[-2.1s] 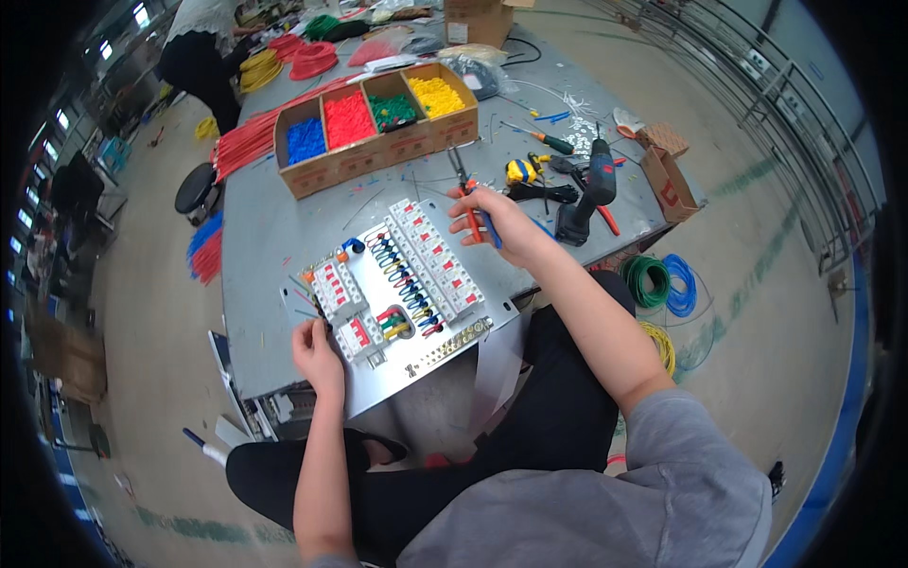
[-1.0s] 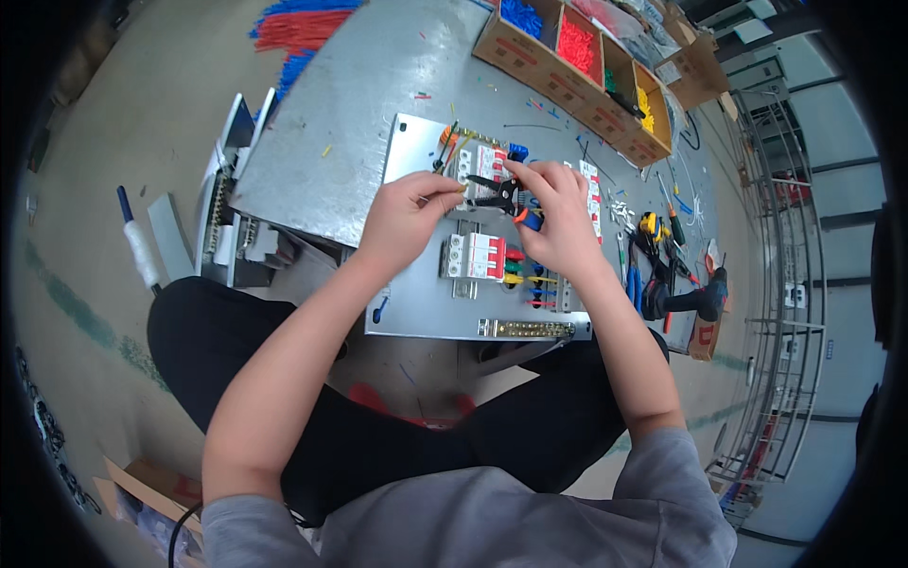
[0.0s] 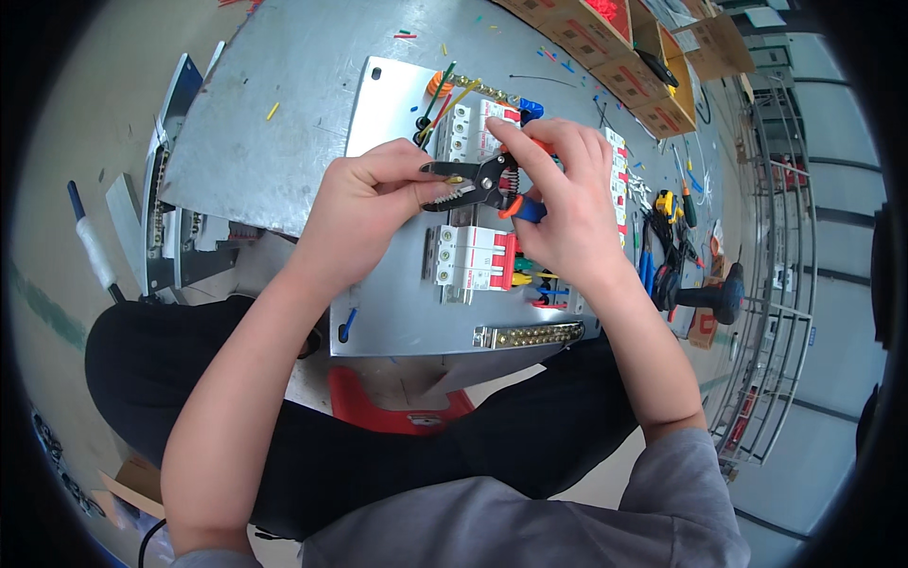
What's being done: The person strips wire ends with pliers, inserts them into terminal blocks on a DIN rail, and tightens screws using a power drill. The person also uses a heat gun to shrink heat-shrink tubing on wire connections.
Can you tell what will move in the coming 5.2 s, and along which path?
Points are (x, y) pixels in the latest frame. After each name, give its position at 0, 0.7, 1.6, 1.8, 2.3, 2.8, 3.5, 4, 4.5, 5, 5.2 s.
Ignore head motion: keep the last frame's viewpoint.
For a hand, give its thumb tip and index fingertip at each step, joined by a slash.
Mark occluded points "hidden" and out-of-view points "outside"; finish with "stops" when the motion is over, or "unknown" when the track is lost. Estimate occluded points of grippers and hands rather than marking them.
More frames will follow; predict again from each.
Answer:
wire stripper with orange and blue handles: (502, 185) (526, 181) (551, 162) (632, 126) (533, 155) (518, 165) (533, 169) stops
yellow wire: (448, 179) (444, 182) (431, 166) (440, 165) (424, 181) stops
green wire: hidden (442, 137) hidden hidden (461, 151) (461, 158) stops
left hand: (441, 191)/(450, 182) (459, 188)/(471, 179) (467, 177)/(479, 164) (466, 173)/(471, 161) (449, 158)/(460, 144) (448, 170)/(472, 158) (467, 169)/(477, 159) stops
right hand: (523, 203)/(494, 126) (539, 200)/(505, 131) (536, 175)/(537, 121) (613, 141)/(610, 97) (539, 182)/(528, 106) (530, 184)/(507, 106) (544, 192)/(514, 114) (543, 189)/(516, 112) (545, 191)/(516, 115) (547, 190)/(516, 116) (545, 180)/(519, 117)

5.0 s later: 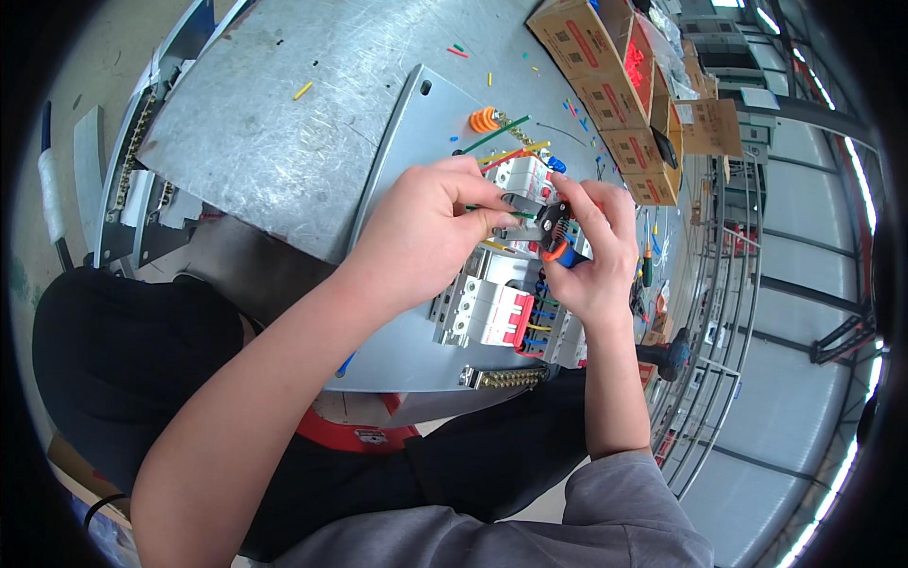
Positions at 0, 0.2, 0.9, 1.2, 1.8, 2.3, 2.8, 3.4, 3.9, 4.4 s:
wire stripper with orange and blue handles: (555, 226) (554, 226) (647, 192) (561, 207) (546, 217) (556, 218) (556, 218) (552, 215) (623, 209) (565, 197)
green wire: (516, 214) (515, 213) (500, 198) (498, 206) (494, 224) (494, 224) (494, 224) (494, 224) hidden hidden
red wire: (499, 160) (499, 160) (483, 165) (477, 167) (511, 199) (524, 202) (526, 204) (514, 192) (494, 176) hidden
left hand: (500, 218)/(510, 214) (499, 217)/(511, 208) (502, 198)/(504, 180) (483, 173)/(487, 165) (480, 202)/(508, 199) (496, 205)/(506, 201) (500, 206)/(504, 202) (500, 204)/(510, 193) (507, 179)/(511, 166) (502, 172)/(514, 156)
right hand: (556, 249)/(555, 178) (556, 239)/(558, 180) (611, 212)/(625, 167) (558, 231)/(571, 168) (554, 237)/(558, 162) (551, 241)/(558, 166) (557, 239)/(558, 172) (555, 232)/(558, 178) (597, 204)/(614, 160) (556, 220)/(572, 153)

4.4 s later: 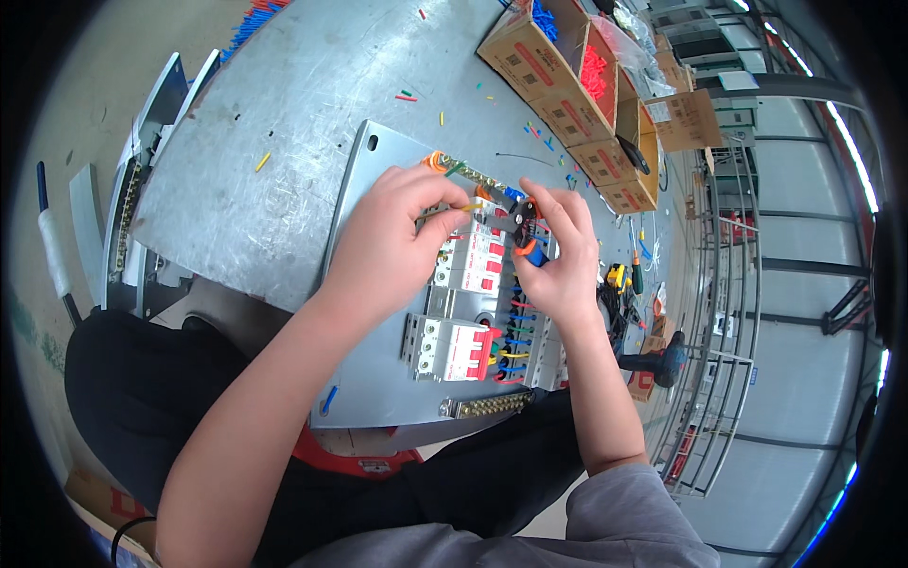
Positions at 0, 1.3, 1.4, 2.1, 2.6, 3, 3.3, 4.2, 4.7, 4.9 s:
wire stripper with orange and blue handles: (524, 227) (513, 235) (511, 234) (513, 229) (539, 206) (512, 197) (510, 202) (510, 208) stops
green wire: (453, 170) (453, 170) (453, 170) (453, 170) (440, 180) (468, 182) (469, 188) (471, 192) stops
left hand: (453, 215)/(464, 197) (450, 232)/(463, 221) (450, 233)/(462, 222) (466, 219)/(475, 206) (441, 192)/(442, 174) (450, 195)/(465, 180) (445, 205)/(463, 188) (445, 204)/(464, 194) (450, 204)/(465, 196) (453, 203)/(463, 197)
right hand: (519, 249)/(524, 183) (516, 255)/(510, 187) (515, 255)/(511, 187) (513, 246)/(518, 199) (534, 228)/(541, 164) (512, 222)/(513, 154) (515, 225)/(508, 157) (517, 226)/(506, 162) (518, 228)/(504, 166) (514, 230)/(502, 170)

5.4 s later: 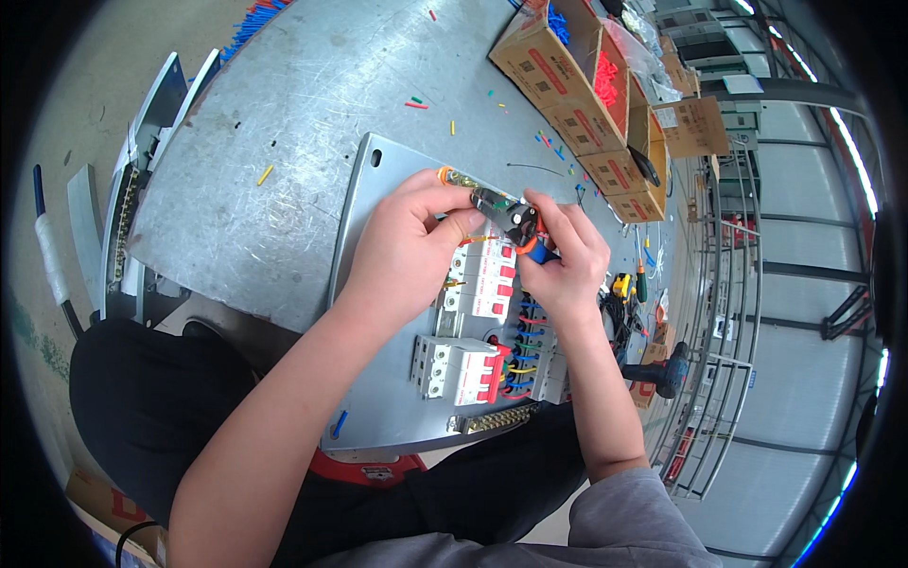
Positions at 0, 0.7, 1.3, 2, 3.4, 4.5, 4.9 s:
wire stripper with orange and blue handles: (522, 226) (526, 220) (598, 239) (586, 278) (604, 341) stops
yellow wire: (453, 284) hidden hidden hidden (408, 310) (413, 309) (394, 301)
green wire: (480, 207) (444, 200) hidden hidden hidden hidden hidden
left hand: (476, 215)/(484, 205) (448, 218)/(456, 190) (376, 266)/(384, 241) (412, 270)/(396, 267) (401, 273)/(392, 273) (393, 275)/(391, 264) (380, 273)/(384, 262)
right hand: (527, 242)/(527, 194) (526, 240)/(537, 199) (582, 245)/(586, 245) (578, 281)/(596, 269) (440, 283)/(424, 265) (462, 294)/(461, 288) (442, 281)/(436, 274)

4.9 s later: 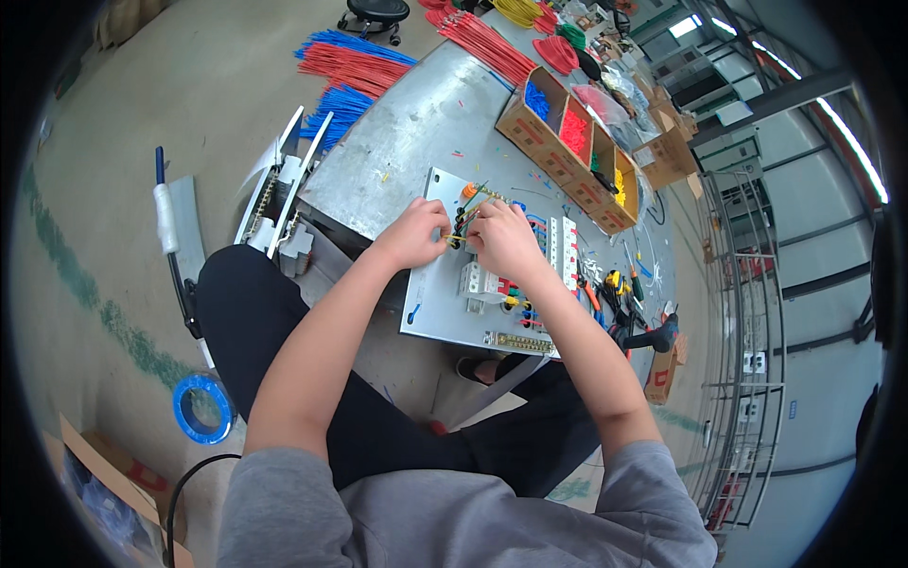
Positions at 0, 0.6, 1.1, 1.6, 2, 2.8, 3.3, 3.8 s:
cordless power drill: (654, 338) (654, 338) (654, 338) (654, 338) (654, 338) (645, 335) (675, 328) (603, 215)
left hand: (441, 241)/(443, 236) (436, 238)/(436, 234) (453, 245)/(451, 239) (449, 239)/(447, 239) (448, 241)/(448, 241) (444, 221)/(447, 242) (447, 245)/(451, 243) (465, 245)/(462, 247)
right hand: (477, 240)/(473, 237) (472, 243)/(468, 243) (494, 238)/(489, 235) (566, 281)/(561, 278) (574, 299)/(570, 294) (635, 351)/(648, 340) (665, 319)/(666, 320) (592, 243)/(593, 242)

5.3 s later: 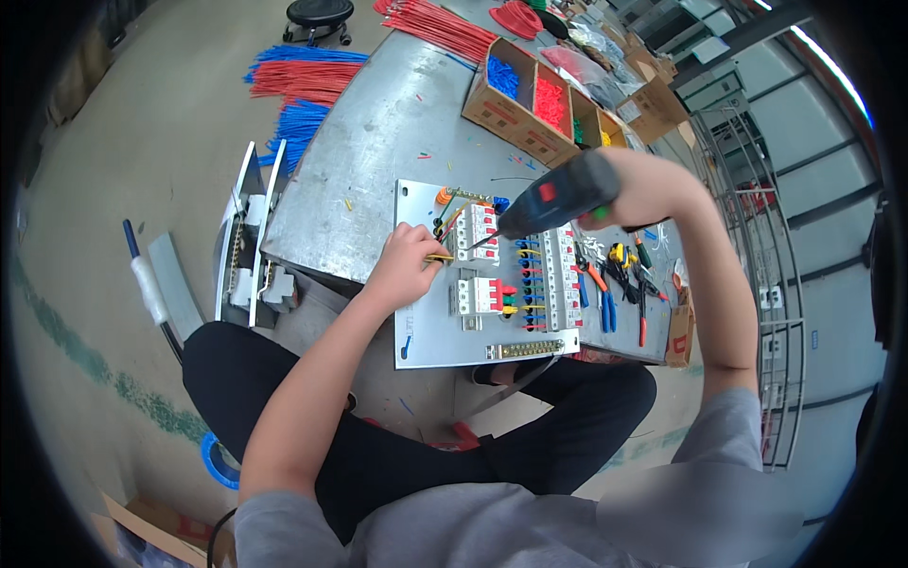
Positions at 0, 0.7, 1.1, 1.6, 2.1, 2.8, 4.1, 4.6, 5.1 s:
cordless power drill: (579, 196) (692, 279) (693, 313) (665, 310) stops
yellow wire: (440, 258) (437, 259) (426, 257) (415, 253) (413, 255) (433, 259) stops
left hand: (441, 263)/(444, 257) (409, 262)/(413, 258) (394, 258)/(404, 252) (394, 244)/(393, 238) (405, 241)/(407, 236) (433, 243)/(432, 245) (431, 248)/(430, 240) (425, 252)/(424, 245) (423, 250)/(421, 245)
right hand: (586, 226)/(572, 197) (680, 273)/(678, 260) (681, 299)/(682, 296) (653, 296)/(649, 298) (613, 340)/(633, 337) (495, 229)/(485, 222) (456, 233)/(460, 232) (456, 237)/(454, 240) (456, 240)/(451, 242)

